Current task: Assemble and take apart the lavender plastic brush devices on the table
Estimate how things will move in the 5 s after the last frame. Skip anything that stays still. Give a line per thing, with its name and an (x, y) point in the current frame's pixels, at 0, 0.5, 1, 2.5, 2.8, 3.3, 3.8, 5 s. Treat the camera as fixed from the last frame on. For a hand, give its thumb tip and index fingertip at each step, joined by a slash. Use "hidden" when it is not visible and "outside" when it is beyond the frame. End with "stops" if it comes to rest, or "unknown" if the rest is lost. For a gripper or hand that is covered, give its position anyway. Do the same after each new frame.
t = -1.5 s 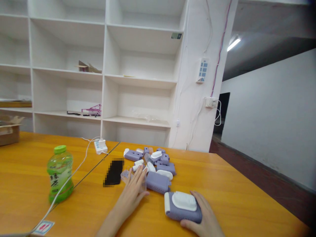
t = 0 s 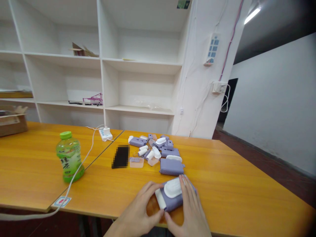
lavender brush body with white bristle pad: (173, 194) (172, 194) (172, 193) (179, 193) (173, 196) (164, 191) stops
white lint roller: (160, 199) (160, 199) (160, 199) (153, 168) (152, 165) stops
lavender end cap: (189, 187) (190, 188) (189, 186) (197, 204) (193, 203) (182, 193) (186, 195) (189, 195)
left hand: (160, 212)/(166, 188) (160, 213)/(164, 190) (158, 216)/(159, 197) (155, 165)/(160, 156) (158, 221)/(156, 174) (153, 207)/(155, 178) (160, 213)/(149, 192) (159, 210)/(154, 190)
right hand: (170, 210)/(181, 179) (169, 209)/(180, 178) (169, 211)/(180, 179) (190, 212)/(192, 187) (186, 218)/(184, 184) (182, 195)/(180, 190) (188, 189)/(183, 186) (186, 186)/(182, 191)

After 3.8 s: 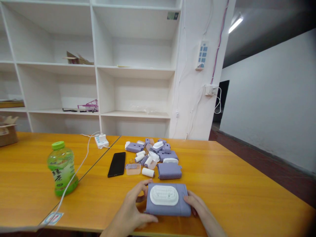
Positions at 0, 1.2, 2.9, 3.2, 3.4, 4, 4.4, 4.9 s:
lavender brush body with white bristle pad: (164, 199) (164, 198) (159, 192) (159, 193) (159, 190) (153, 185) (149, 185) (149, 185)
lavender end cap: (185, 200) (187, 200) (187, 206) (188, 204) (200, 196) (213, 191) (213, 190) (205, 213)
lavender oval pusher plate: hidden hidden hidden hidden hidden (184, 187) (184, 188) (181, 211)
metal coil spring: hidden hidden hidden hidden (185, 192) (196, 188) (196, 196) (195, 212)
left hand: (158, 222)/(146, 200) (156, 219)/(151, 197) (150, 206)/(134, 206) (150, 206)/(134, 206) (149, 200)/(133, 203) (147, 193)/(133, 200) (140, 190)/(133, 184) (172, 233)/(178, 200)
right hand: (186, 194)/(182, 191) (183, 191)/(180, 197) (189, 191)/(185, 190) (190, 189)/(187, 189) (196, 187)/(193, 187) (214, 185)/(215, 182) (190, 193)/(183, 182) (184, 214)/(181, 213)

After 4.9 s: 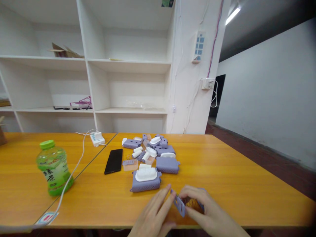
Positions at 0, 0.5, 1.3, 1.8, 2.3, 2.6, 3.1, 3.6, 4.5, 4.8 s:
lavender end cap: (201, 204) (195, 195) (195, 195) (194, 195) (198, 193) (209, 199) (204, 207) (213, 214) (166, 146) (151, 154)
lavender oval pusher plate: (178, 203) (167, 200) (150, 169) (143, 156) stops
metal coil spring: (192, 204) (185, 202) (177, 198) (168, 199) (169, 201) (171, 209) hidden hidden hidden hidden
left hand: (170, 225)/(175, 193) (169, 211)/(168, 203) (150, 150)/(146, 151) (190, 197)/(190, 192) (197, 201)/(200, 189) (202, 201)/(207, 206) (204, 199)/(200, 208) unknown
right hand: (181, 206)/(178, 205) (173, 208)/(169, 212) (179, 202)/(175, 182) (193, 184)/(187, 183) (196, 182)/(190, 183) (204, 193)/(196, 182) (208, 213)/(196, 195) (207, 213)/(198, 206) (166, 139)/(168, 138) (157, 148)/(159, 143)

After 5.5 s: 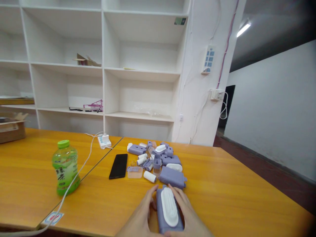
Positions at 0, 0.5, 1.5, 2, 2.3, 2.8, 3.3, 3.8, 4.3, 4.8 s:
lavender brush body with white bristle pad: (169, 209) (166, 211) (160, 210) (159, 211) (159, 210) (160, 209) (161, 201) (167, 205) (171, 208) (177, 202)
left hand: outside/(157, 188) (160, 209)/(160, 197) outside/(159, 187) (164, 235)/(156, 184) (164, 231)/(156, 183) (166, 222)/(157, 185) (166, 224)/(151, 187) (166, 224)/(159, 186) (166, 206)/(162, 193) (171, 198)/(169, 189)
right hand: outside/(168, 188) (180, 203)/(171, 188) (163, 227)/(162, 184) (165, 222)/(162, 183) (164, 222)/(161, 185) (163, 213)/(161, 180) (162, 202)/(162, 191) (166, 203)/(166, 193) (179, 229)/(180, 196) (173, 194)/(180, 174)

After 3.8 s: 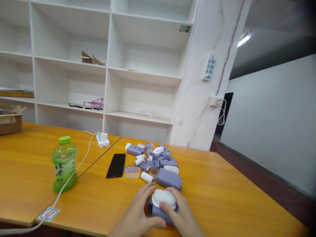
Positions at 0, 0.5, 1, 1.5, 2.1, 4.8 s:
lavender brush body with white bristle pad: (163, 205) (166, 209) (173, 202) (174, 183) hidden hidden
left hand: (162, 224)/(156, 187) (162, 207)/(158, 193) (167, 198)/(166, 190) (163, 193)/(158, 184) (170, 214)/(159, 181) unknown
right hand: (162, 204)/(162, 194) (174, 230)/(176, 198) (170, 195)/(177, 176) (170, 175)/(173, 165) unknown

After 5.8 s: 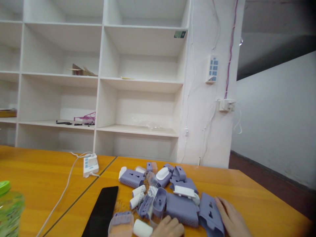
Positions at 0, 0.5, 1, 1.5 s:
left hand: (189, 236)/(181, 232) outside outside outside
right hand: (216, 202)/(214, 200) (219, 202)/(217, 192) outside/(99, 215) (111, 231)/(111, 226)

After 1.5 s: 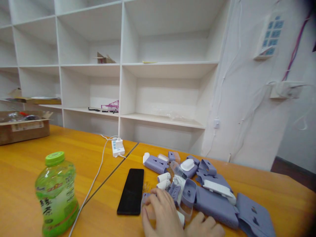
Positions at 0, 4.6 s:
clear plastic cover: (147, 205) (159, 197)
left hand: outside (204, 213)/(205, 188)

